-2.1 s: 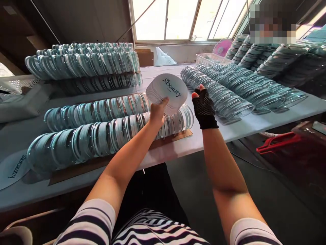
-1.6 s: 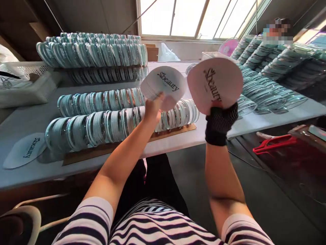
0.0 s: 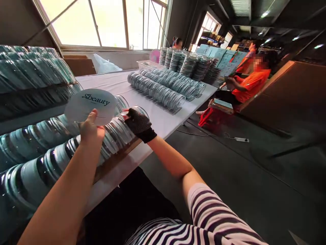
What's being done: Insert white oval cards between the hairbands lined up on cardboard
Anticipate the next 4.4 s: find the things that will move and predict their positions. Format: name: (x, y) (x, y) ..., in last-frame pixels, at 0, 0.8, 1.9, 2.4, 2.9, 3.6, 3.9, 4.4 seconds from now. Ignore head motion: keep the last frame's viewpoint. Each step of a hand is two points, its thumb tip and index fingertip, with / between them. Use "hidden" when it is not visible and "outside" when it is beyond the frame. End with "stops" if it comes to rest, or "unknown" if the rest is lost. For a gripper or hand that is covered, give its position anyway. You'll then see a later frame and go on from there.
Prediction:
stack of white oval cards: (91, 108) (84, 118) (74, 114) (77, 112) (55, 123) (35, 138) (35, 141) (27, 115)
white oval card: hidden hidden hidden hidden hidden (46, 128) (57, 123) (118, 141)
left hand: (98, 111)/(88, 105) (86, 122)/(75, 117) (74, 115)/(57, 109) (79, 115)/(69, 109) (66, 132)/(61, 131) (48, 144)/(48, 141) (50, 145)/(50, 142) (18, 120)/(15, 114)
right hand: (125, 114)/(126, 111) (142, 109)/(140, 103) (115, 140)/(117, 140) (106, 129)/(113, 133) (80, 127)/(85, 102) (77, 135)/(74, 113) (76, 133)/(83, 121) (123, 145)/(131, 141)

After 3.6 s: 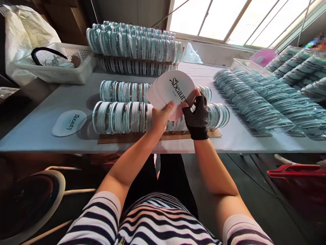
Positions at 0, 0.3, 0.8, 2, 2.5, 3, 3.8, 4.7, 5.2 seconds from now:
stack of white oval cards: (170, 94) (169, 95) (169, 78) (170, 86) (168, 84) (166, 83) (153, 82) stops
white oval card: (176, 91) (180, 90) (205, 126) hidden hidden hidden hidden hidden hidden
white oval card: hidden hidden hidden hidden hidden hidden (178, 133) (164, 120) hidden
left hand: (175, 101)/(169, 99) (176, 102)/(170, 100) (166, 79)/(163, 75) (169, 85)/(164, 80) (165, 87)/(161, 82) (168, 87)/(160, 81) (153, 83)/(148, 77) (150, 82)/(148, 79) (154, 87)/(149, 79)
right hand: (185, 105)/(194, 89) (188, 103)/(190, 97) (211, 132)/(213, 133) (179, 123)/(179, 124) (178, 118)/(179, 121) (191, 104)/(188, 104) (184, 139)/(184, 129) (165, 124)/(164, 126) (179, 94)/(179, 89)

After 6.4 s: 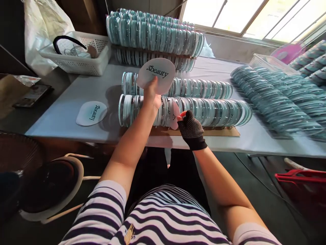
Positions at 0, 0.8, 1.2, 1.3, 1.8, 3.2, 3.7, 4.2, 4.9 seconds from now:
stack of white oval cards: (156, 76) (155, 75) (164, 75) (164, 77) (142, 64) (139, 71) (137, 71) (142, 67) (129, 76)
white oval card: hidden hidden hidden (166, 76) (187, 100) hidden hidden hidden hidden
left hand: (156, 76)/(152, 72) (153, 73)/(150, 71) (166, 81)/(161, 75) (167, 85)/(162, 80) (144, 70)/(141, 63) (137, 68)/(138, 68) (131, 69)/(136, 68) (145, 67)/(142, 67) (131, 80)/(127, 75)
right hand: (178, 116)/(180, 112) (170, 116)/(168, 118) (188, 91)/(187, 82) (184, 91)/(188, 73) (191, 110)/(197, 97) (159, 115)/(158, 116) (155, 116)/(156, 117) (171, 79)/(172, 71) (160, 85)/(159, 71)

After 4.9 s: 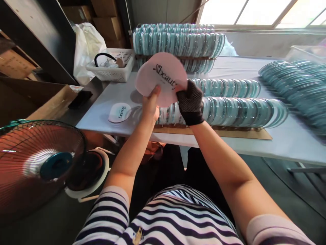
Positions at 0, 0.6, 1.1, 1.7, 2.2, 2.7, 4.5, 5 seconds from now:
stack of white oval cards: (154, 80) (144, 77) (144, 78) (144, 79) (145, 78) (145, 77) (118, 112) (118, 112)
white oval card: (167, 78) (174, 120) (165, 111) hidden hidden hidden hidden hidden
white oval card: hidden hidden hidden hidden hidden (148, 77) (149, 108) (149, 110)
left hand: (156, 83)/(153, 79) (141, 74)/(145, 74) (140, 73)/(145, 75) (141, 73)/(145, 76) (143, 75)/(145, 76) (146, 76)/(143, 74) (143, 102)/(146, 99) unknown
right hand: (181, 86)/(180, 75) (178, 123)/(178, 110) (163, 113)/(167, 99) (162, 119)/(162, 107) (163, 117)/(160, 104) (164, 95)/(164, 80) (148, 113)/(154, 96) (150, 115)/(149, 103)

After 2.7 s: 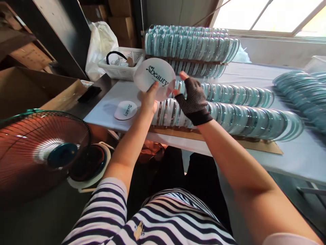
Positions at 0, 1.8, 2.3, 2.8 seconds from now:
stack of white oval cards: (154, 78) (125, 110) stops
white oval card: (157, 78) (155, 109) (155, 111) hidden
left hand: (156, 77)/(153, 75) (150, 102)/(153, 99) unknown
right hand: (172, 97)/(173, 82) (154, 114)/(161, 97) (156, 116)/(156, 104) (154, 120)/(152, 103)

